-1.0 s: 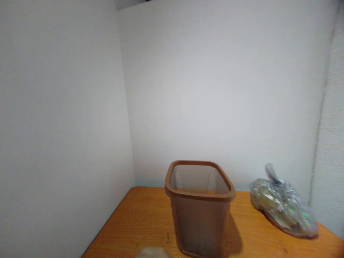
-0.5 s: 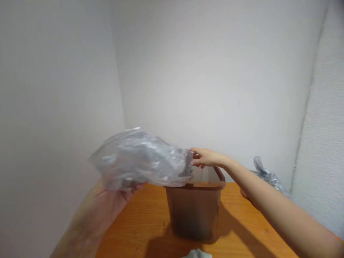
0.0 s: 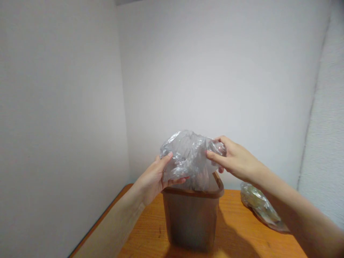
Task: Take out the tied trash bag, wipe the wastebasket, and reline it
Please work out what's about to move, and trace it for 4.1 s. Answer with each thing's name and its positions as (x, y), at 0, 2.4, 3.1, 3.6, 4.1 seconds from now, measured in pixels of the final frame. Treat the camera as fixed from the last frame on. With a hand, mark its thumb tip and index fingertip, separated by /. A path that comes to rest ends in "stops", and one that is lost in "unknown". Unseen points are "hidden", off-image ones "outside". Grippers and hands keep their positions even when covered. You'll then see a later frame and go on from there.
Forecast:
brown translucent wastebasket: (192, 209) (193, 203) (195, 204) stops
clear gray plastic bin liner: (191, 158) (193, 177) (195, 180) (196, 182) (200, 190)
right hand: (207, 147)/(211, 145) (204, 155)/(203, 160) unknown

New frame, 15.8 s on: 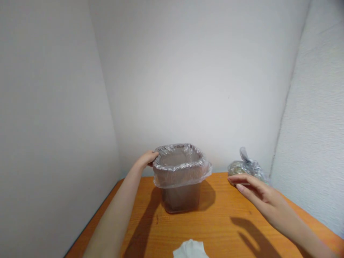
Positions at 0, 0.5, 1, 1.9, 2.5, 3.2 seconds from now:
left hand: (162, 153)/(160, 158) (148, 169)/(150, 180) (157, 176)/(158, 177) (155, 182)/(157, 183) (155, 186)/(157, 185) (154, 182)/(156, 184)
right hand: (237, 187)/(230, 180) (216, 165)/(215, 175) (209, 168)/(209, 170) (209, 173)/(205, 179) (207, 183)/(202, 180) (207, 173)/(203, 174)

